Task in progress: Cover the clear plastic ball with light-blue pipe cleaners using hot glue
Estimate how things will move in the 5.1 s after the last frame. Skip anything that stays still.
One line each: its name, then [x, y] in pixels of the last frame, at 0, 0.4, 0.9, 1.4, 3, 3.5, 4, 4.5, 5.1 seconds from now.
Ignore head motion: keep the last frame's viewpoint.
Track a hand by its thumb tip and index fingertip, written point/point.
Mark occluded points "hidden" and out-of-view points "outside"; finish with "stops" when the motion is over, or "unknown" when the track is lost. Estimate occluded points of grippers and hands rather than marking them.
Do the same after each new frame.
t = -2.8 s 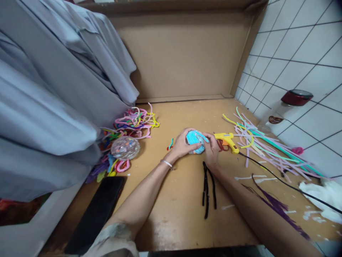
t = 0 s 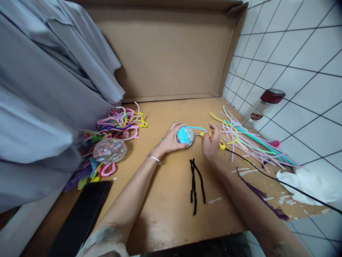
short light-blue pipe cleaner: [197, 128] [198, 130] [199, 133] [200, 136] [194, 157] stops
yellow hot glue gun: [212, 136] [212, 136] [212, 136] [212, 136] [216, 127] [220, 126] [220, 124] stops
small red-handled scissors: [209, 143] [209, 143] [209, 143] hidden [207, 136] [208, 132] [209, 132] [210, 133] [214, 134]
right hand: [206, 133]/[206, 126] [211, 135]/[211, 129] [195, 139]/[194, 139] [201, 133]/[200, 131] [213, 132]/[221, 130] [214, 130]/[217, 132] unknown

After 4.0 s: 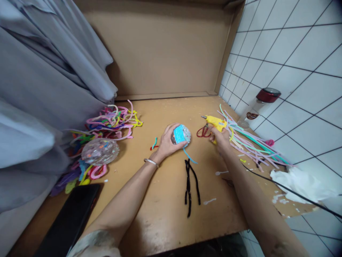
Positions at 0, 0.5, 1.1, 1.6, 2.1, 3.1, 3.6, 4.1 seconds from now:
yellow hot glue gun: [215, 124] [215, 121] [217, 122] [226, 116] [206, 124] stops

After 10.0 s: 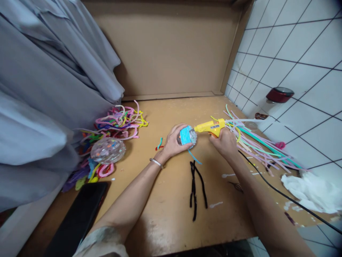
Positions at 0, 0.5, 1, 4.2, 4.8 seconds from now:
left hand: [192, 144]/[188, 126] [193, 144]/[188, 126] [192, 144]/[188, 127] [188, 138]/[181, 124] [189, 140]/[183, 124]
right hand: [212, 135]/[214, 135] [212, 135]/[216, 134] [212, 135]/[215, 133] [216, 128]/[220, 123] [216, 135]/[224, 131]

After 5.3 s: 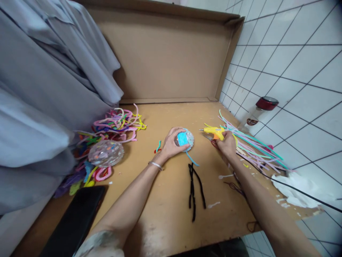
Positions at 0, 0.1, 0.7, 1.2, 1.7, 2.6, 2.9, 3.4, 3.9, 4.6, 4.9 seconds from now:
short light-blue pipe cleaner: [192, 160] [192, 160] [192, 160] [192, 160] [192, 160] [192, 160] [189, 156] [204, 152] [200, 134] [192, 142] [195, 134]
yellow hot glue gun: [215, 133] [215, 133] [215, 134] [213, 138] [212, 140] [216, 138] stops
right hand: [216, 140]/[221, 135] [217, 140]/[221, 136] [215, 141]/[219, 137] [216, 145]/[219, 140] [212, 146]/[217, 140] [219, 142]/[220, 137] [190, 159]/[191, 159] [202, 150]/[195, 148] [197, 133]/[191, 131] [191, 144]/[186, 143] [196, 146]/[189, 136]

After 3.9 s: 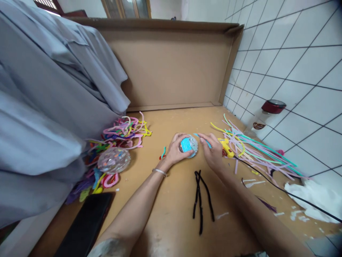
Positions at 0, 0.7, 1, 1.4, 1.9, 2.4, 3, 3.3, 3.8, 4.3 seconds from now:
short light-blue pipe cleaner: [205, 140] [196, 147] [199, 140] [204, 143] [202, 144] [199, 147] [197, 149] [195, 148] [194, 146] [193, 146]
right hand: [201, 139]/[195, 137] [195, 150]/[190, 148] [200, 152]/[193, 142] [206, 144]/[196, 140] [202, 147]/[195, 143] [200, 147]/[192, 146] [198, 151]/[191, 149] [196, 151]/[190, 150] [197, 150]/[190, 147] [196, 151]/[189, 147]

